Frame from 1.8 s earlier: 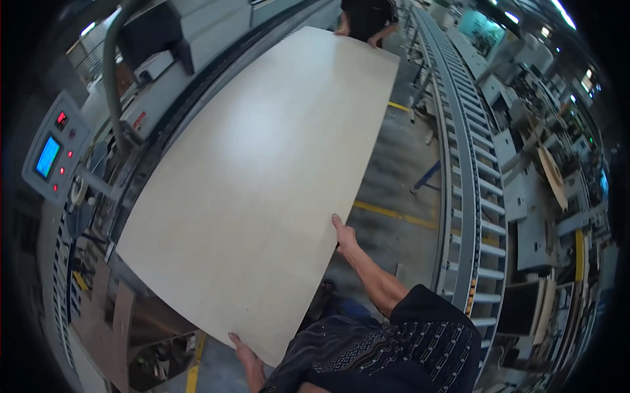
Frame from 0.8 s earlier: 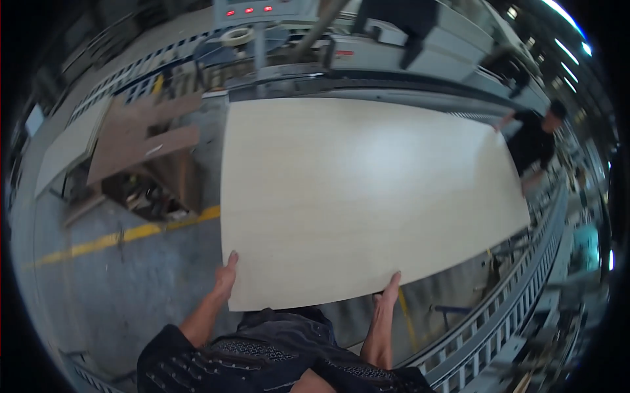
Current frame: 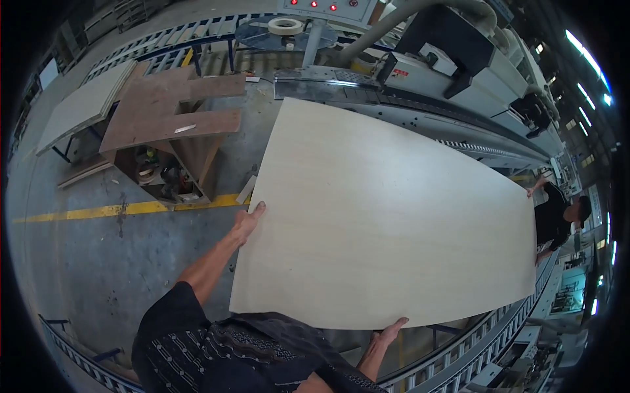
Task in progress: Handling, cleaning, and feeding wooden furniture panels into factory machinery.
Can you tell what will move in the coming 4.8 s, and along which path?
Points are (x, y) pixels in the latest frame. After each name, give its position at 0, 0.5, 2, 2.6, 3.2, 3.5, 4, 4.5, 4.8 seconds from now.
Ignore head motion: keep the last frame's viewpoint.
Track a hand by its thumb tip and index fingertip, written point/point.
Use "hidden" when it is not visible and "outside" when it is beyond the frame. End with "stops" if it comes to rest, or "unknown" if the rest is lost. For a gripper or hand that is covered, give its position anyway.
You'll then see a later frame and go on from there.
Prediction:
large pale wooden panel: (389, 218) (394, 222) (378, 243) (369, 246) (364, 248) (396, 259) (401, 269) (418, 331) (416, 359)
left hand: (267, 203)/(255, 212) (273, 182)/(263, 193) (232, 155)/(231, 164) (223, 202)/(230, 203) (226, 222)/(231, 222) (272, 202)/(272, 200) (310, 185)/(309, 183) (349, 273)/(350, 272) (355, 291)/(354, 291)
right hand: (410, 319)/(399, 312) (397, 327)/(386, 321) (346, 343)/(345, 332) (384, 350)/(383, 341) (384, 367)/(385, 354) (394, 368)/(395, 356) (373, 351)/(371, 338) (355, 374)/(349, 368) outside

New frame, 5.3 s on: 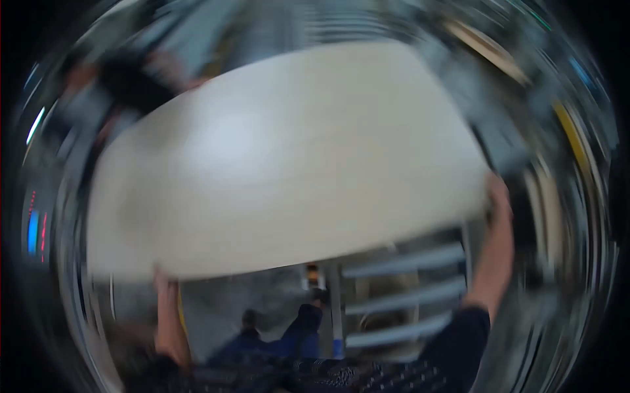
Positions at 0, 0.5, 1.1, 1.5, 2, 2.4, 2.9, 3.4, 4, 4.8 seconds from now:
large pale wooden panel: (285, 162) (198, 193) (173, 251) (192, 309) (196, 355) (198, 391) outside outside outside outside
left hand: (153, 268)/(159, 261) (155, 275)/(162, 277) (144, 292)/(160, 295) (135, 312)/(148, 310) outside outside outside outside outside outside
right hand: (462, 169)/(461, 172) (485, 202)/(484, 219) (467, 328)/(468, 332) outside outside outside outside outside outside outside

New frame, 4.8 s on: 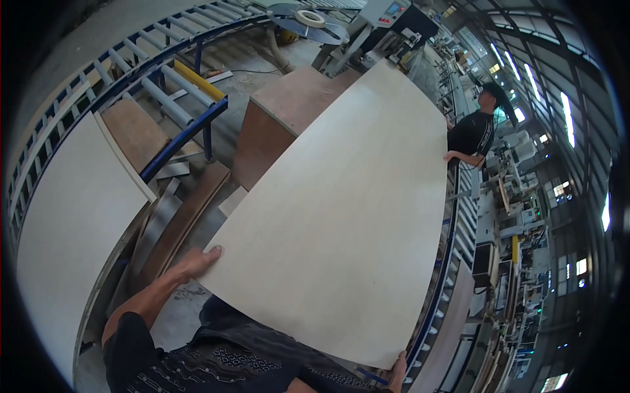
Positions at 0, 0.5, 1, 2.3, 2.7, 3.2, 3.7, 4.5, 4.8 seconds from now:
large pale wooden panel: (354, 204) (344, 191) (352, 191) (354, 185) (354, 191) (358, 185) (351, 184) (359, 185) (355, 179)
left hand: (219, 249)/(213, 261) (224, 252)/(210, 257) (229, 245)/(216, 250) (227, 237)/(217, 244) (232, 236)/(219, 244) (228, 233)/(220, 240) (228, 230)/(220, 239) (241, 221)/(226, 230) (245, 212)/(230, 223)
right hand: (404, 356)/(394, 355) (406, 345)/(396, 350) (407, 330)/(397, 338) (402, 339)/(394, 343) (404, 340)/(395, 342) (401, 340)/(394, 346) (400, 330)/(392, 339) (406, 332)/(396, 338) (406, 322)/(398, 328)

